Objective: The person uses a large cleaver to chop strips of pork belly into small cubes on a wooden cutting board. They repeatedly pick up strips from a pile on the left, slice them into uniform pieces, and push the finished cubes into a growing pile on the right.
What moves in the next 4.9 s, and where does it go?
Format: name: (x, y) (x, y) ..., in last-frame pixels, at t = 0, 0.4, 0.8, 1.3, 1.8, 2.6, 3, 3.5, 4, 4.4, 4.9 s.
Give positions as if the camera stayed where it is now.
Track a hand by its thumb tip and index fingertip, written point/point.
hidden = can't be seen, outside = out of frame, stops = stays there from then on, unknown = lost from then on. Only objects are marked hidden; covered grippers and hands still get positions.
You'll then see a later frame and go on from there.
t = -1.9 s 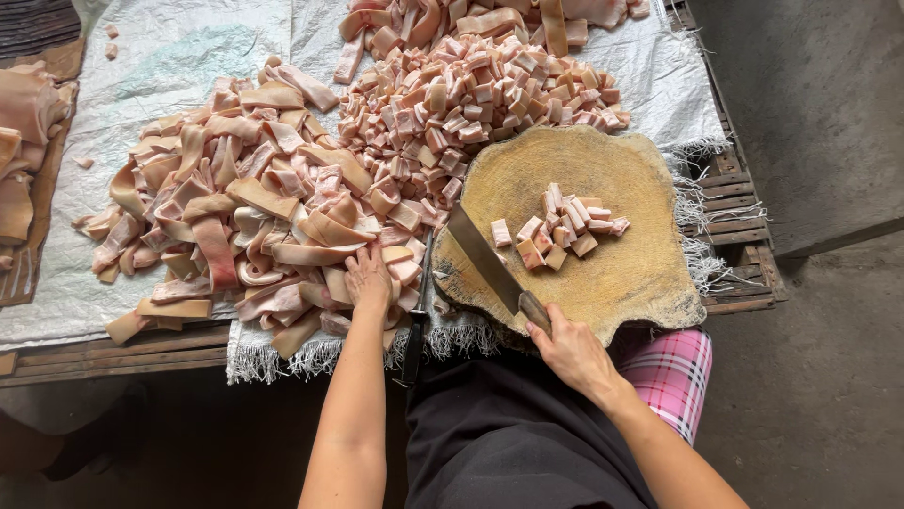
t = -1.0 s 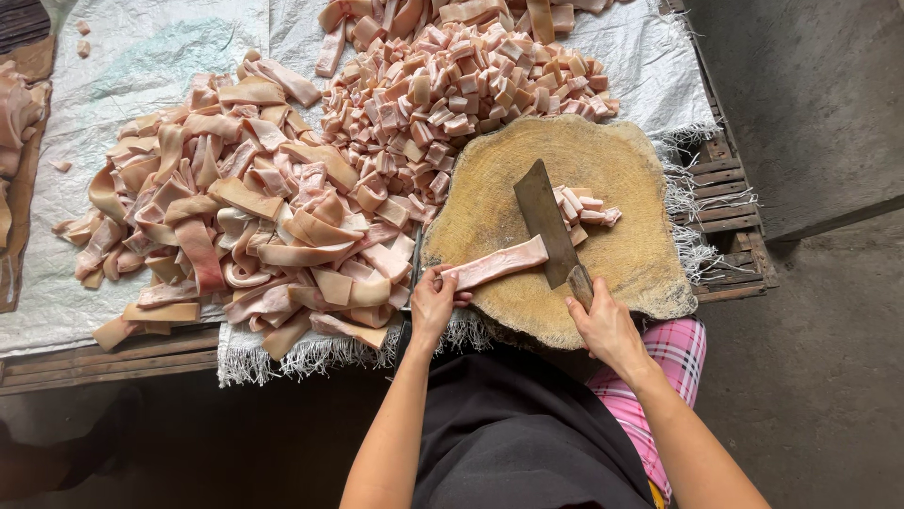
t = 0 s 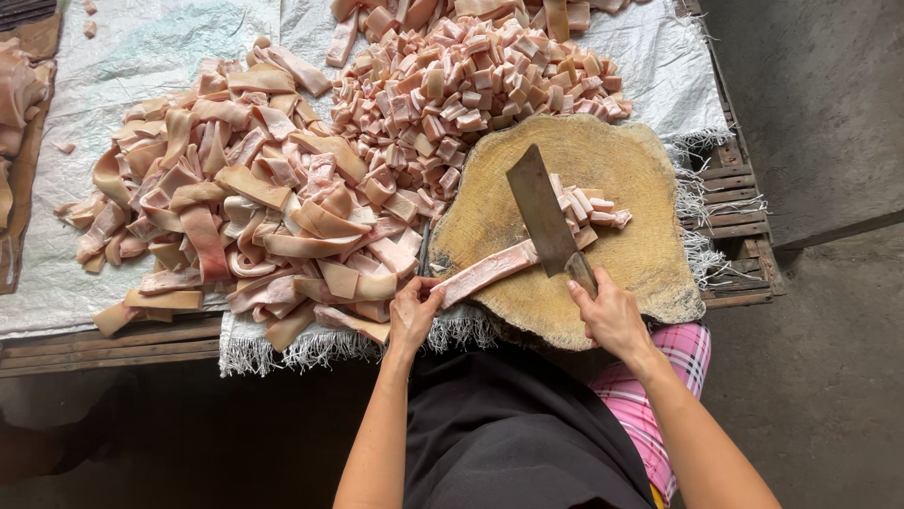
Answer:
large cleaver: (547, 219) (522, 214) (531, 227) (539, 247) (510, 237) (535, 202) (506, 237) (498, 225) (519, 166) (505, 233) (537, 153)
left hand: (441, 287)/(439, 283) (441, 287)/(439, 280) (436, 290)/(434, 284) (444, 287)/(444, 280) (444, 287)/(444, 281) (456, 278)/(453, 275) (463, 271)/(460, 269) (477, 261)/(472, 261) (469, 255)/(469, 249) (480, 259)/(474, 255) (474, 264)/(464, 252)
right hand: (570, 282)/(580, 286) (547, 284)/(564, 277) (558, 287)/(571, 281) (569, 312)/(582, 307) (537, 302)/(554, 293) (561, 279)/(575, 273) (538, 296)/(552, 294) (528, 299)/(546, 285) (547, 288)/(561, 279) (545, 295)/(550, 295) (556, 278)/(568, 276)

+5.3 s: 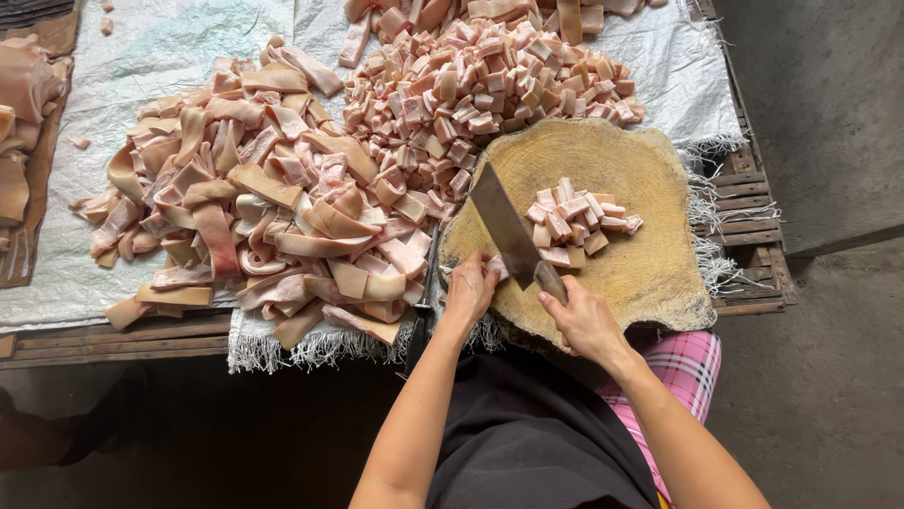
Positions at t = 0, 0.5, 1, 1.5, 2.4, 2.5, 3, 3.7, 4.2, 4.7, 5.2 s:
large cleaver: (508, 233) (491, 245) (561, 232) (568, 233) (501, 230) (505, 225) (506, 231) (507, 178) (535, 209) (513, 242) (504, 239)
pale pork belly strip: (403, 256) (403, 256) (405, 251) (477, 202) (472, 265) (469, 264) (483, 266) (478, 269) (488, 265) (486, 264) (494, 269)
left hand: (496, 268)/(487, 257) (379, 265)/(370, 249) (393, 236)/(386, 242) (448, 230)/(462, 211) (445, 263)/(443, 264) (445, 265)/(441, 264) (467, 264)/(457, 261) (460, 267)/(453, 262) (470, 266)/(465, 259) (472, 263)/(465, 258) (482, 258)/(478, 256)
right hand: (542, 296)/(555, 292) (529, 317)/(541, 309) (585, 297)/(604, 296) (586, 297)/(607, 298) (529, 288)/(547, 275) (539, 287)/(554, 278) (535, 294)/(554, 285) (541, 284)/(555, 269) (562, 284)/(578, 275) (552, 308)/(566, 303) (538, 305)/(555, 299)

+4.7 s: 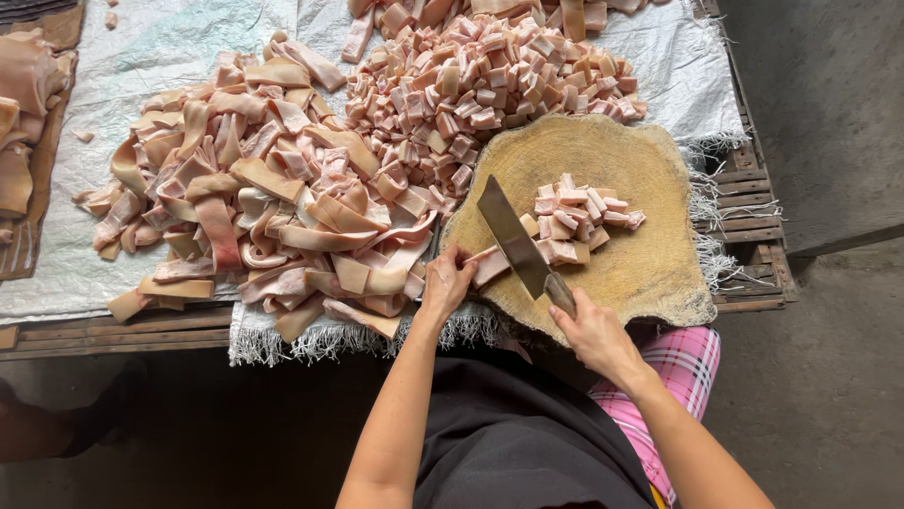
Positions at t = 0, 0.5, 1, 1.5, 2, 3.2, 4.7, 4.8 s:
large cleaver: (517, 243) (507, 240) (526, 177) (548, 208) (509, 267) (570, 242) (548, 163) (519, 227)
pork belly strip with red spot: hidden hidden hidden hidden (410, 258) (423, 198) (487, 267) (480, 270)
small heap of pork cubes: (579, 218) (579, 218) (579, 218) (579, 218) (579, 218) (614, 229) (592, 233) (592, 233)
left hand: (475, 263)/(468, 258) (485, 258)/(481, 256) (483, 254)/(477, 245) (491, 263)/(488, 252) (388, 244)/(393, 230) (437, 226)/(438, 212) (438, 280)/(435, 273) (440, 284)/(435, 277)
right hand: (555, 309)/(569, 305) (540, 306)/(558, 300) (547, 295)/(563, 291) (567, 280)/(572, 281) (560, 329)/(575, 322) (596, 309)/(619, 310) (568, 282)/(581, 273) (549, 294)/(565, 287)

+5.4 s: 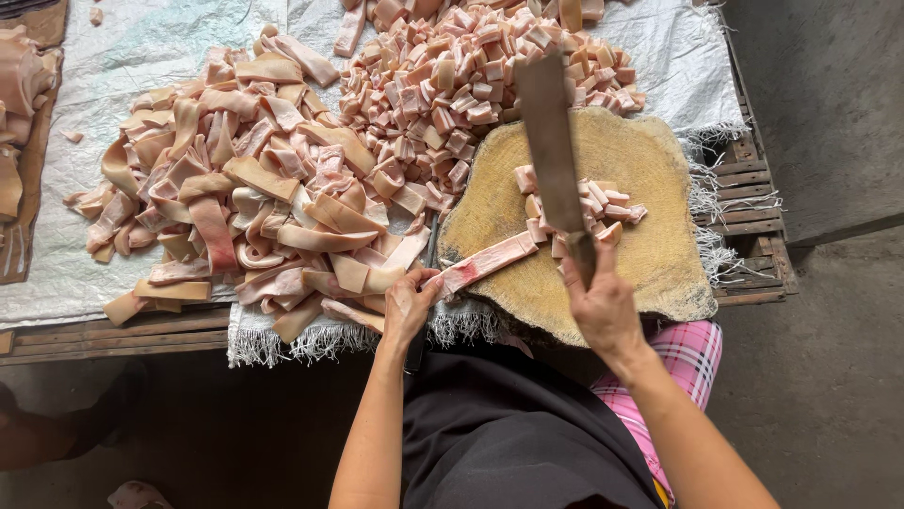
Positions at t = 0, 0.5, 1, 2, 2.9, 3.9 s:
large cleaver: (554, 153) (582, 123) (547, 144) (513, 228) (510, 227) (526, 151)
pork belly strip with red spot: (487, 262) (484, 263) (482, 265) (482, 270) (490, 261) (505, 253)
left hand: (439, 278)/(435, 271) (448, 275)/(446, 268) (453, 272)/(450, 265) (465, 271)/(462, 265) (481, 258)/(473, 255) (490, 254)/(484, 252)
right hand: (562, 267)/(575, 267) (585, 257)/(598, 254) (572, 264)/(586, 255) (547, 291)/(561, 286) (540, 293)/(557, 277) (555, 283)/(570, 269)

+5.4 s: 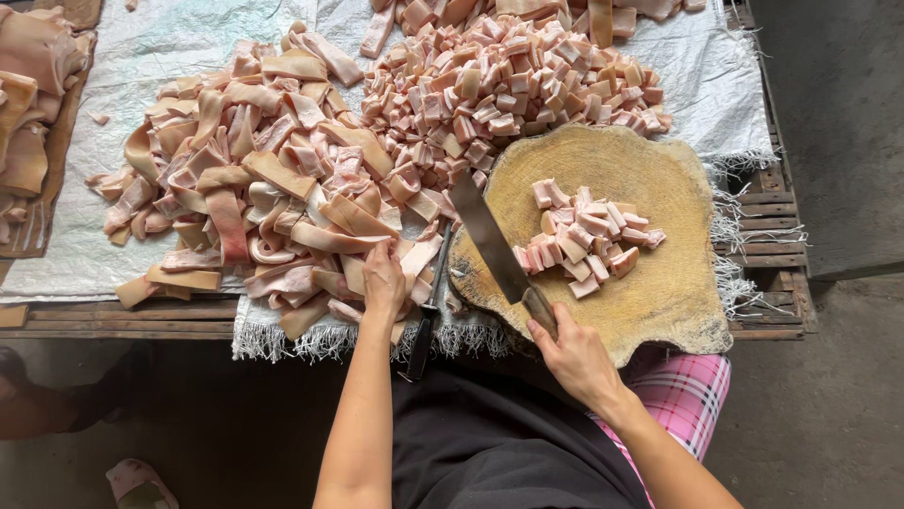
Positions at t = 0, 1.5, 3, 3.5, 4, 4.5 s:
large cleaver: (492, 243) (570, 234) (563, 237) (524, 235) (561, 152) (564, 218)
whitish pork belly strip: (417, 259) (505, 270) (502, 270) (493, 274) (491, 272) (498, 271)
small heap of pork cubes: (588, 236) (613, 226) stops
left hand: (392, 257)/(391, 239) (423, 223)/(413, 214) (470, 281)/(463, 275) (461, 282)/(456, 277) (461, 279)/(457, 275) (475, 276)/(472, 270)
right hand: (532, 322)/(548, 309) (585, 307)/(611, 302) (581, 309)/(596, 308) (552, 300)/(571, 294) (574, 288)/(588, 282) (583, 290)/(598, 289)

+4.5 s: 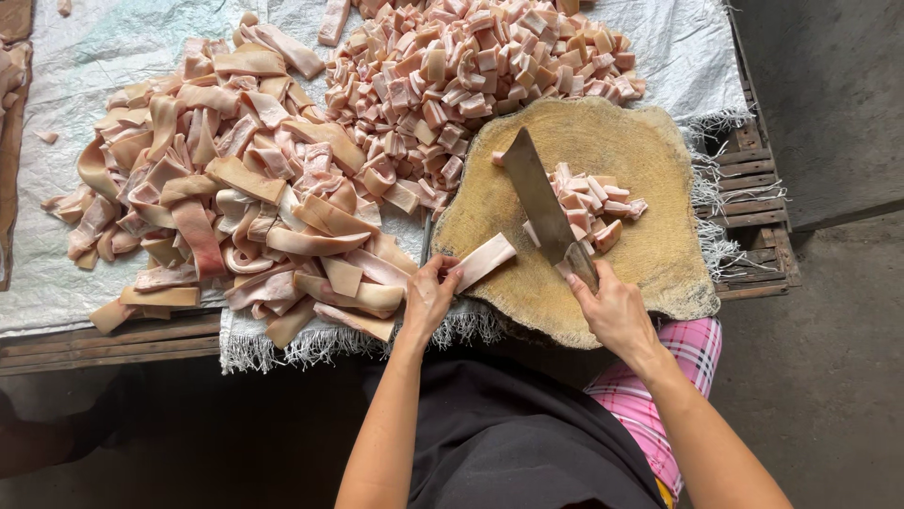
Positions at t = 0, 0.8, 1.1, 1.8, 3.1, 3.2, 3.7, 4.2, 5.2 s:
large cleaver: (544, 202) (540, 148) (505, 229) (521, 219) (536, 227) (548, 220) stops
reddish pork belly strip: hidden hidden hidden hidden hidden hidden (391, 260) (490, 268) (508, 259)
left hand: (459, 269)/(456, 263) (470, 263)/(467, 258) (471, 260)/(465, 255) (481, 259)/(478, 255) (356, 276)/(316, 260) (338, 265)/(319, 258) (368, 277)/(365, 251) (469, 266)/(455, 242) (513, 264)/(500, 241)
right hand: (570, 275)/(585, 272) (564, 275)/(576, 266) (539, 296)/(556, 289) (557, 299)/(570, 295) (573, 297)/(588, 292) (580, 289)/(599, 287) (578, 290)/(597, 290) (581, 290)/(601, 282) (584, 289)/(602, 282)

